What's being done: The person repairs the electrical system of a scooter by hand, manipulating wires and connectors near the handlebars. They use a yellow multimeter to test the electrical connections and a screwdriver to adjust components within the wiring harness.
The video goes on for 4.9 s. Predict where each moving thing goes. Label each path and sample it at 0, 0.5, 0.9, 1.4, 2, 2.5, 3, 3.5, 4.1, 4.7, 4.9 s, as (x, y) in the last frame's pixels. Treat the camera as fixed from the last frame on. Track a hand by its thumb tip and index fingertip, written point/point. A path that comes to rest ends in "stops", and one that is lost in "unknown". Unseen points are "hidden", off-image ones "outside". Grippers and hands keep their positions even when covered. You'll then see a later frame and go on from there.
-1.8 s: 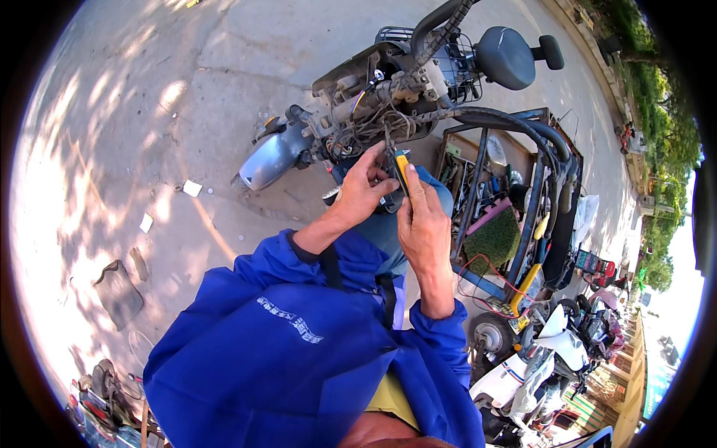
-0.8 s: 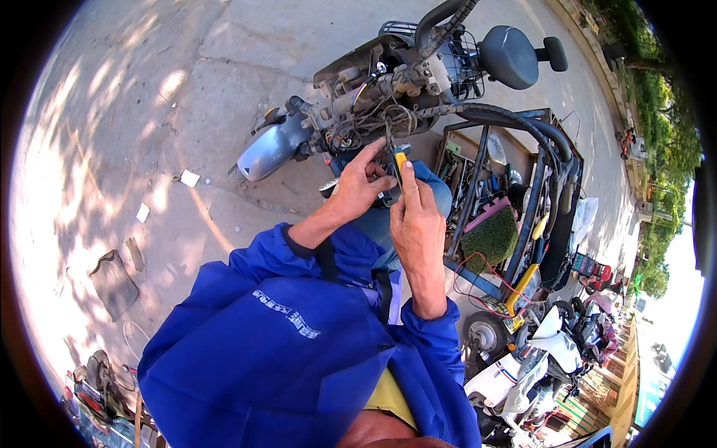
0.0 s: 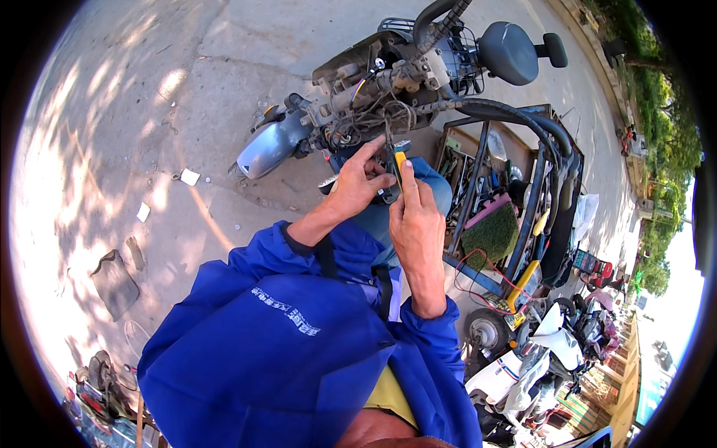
yellow and black utility knife: (400, 170) (401, 172) (401, 173) (401, 176) (399, 179) (399, 180) stops
right hand: (404, 196)/(408, 163) (404, 199)/(408, 165) (404, 201)/(408, 166) (401, 206)/(409, 171) (402, 205)/(407, 173) (402, 205)/(407, 174) (402, 206)/(408, 176) stops

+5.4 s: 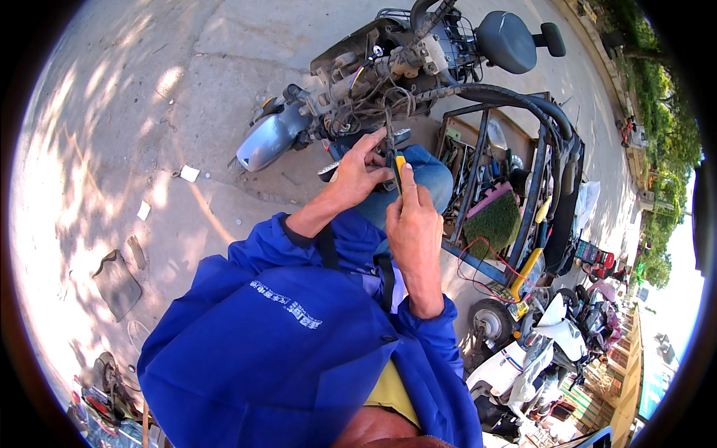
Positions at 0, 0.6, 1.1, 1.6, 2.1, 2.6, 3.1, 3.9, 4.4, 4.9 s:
yellow and black utility knife: (400, 174) (399, 175) (399, 177) (399, 179) (398, 182) (398, 184) (397, 185) (412, 180) (423, 177) (404, 157)

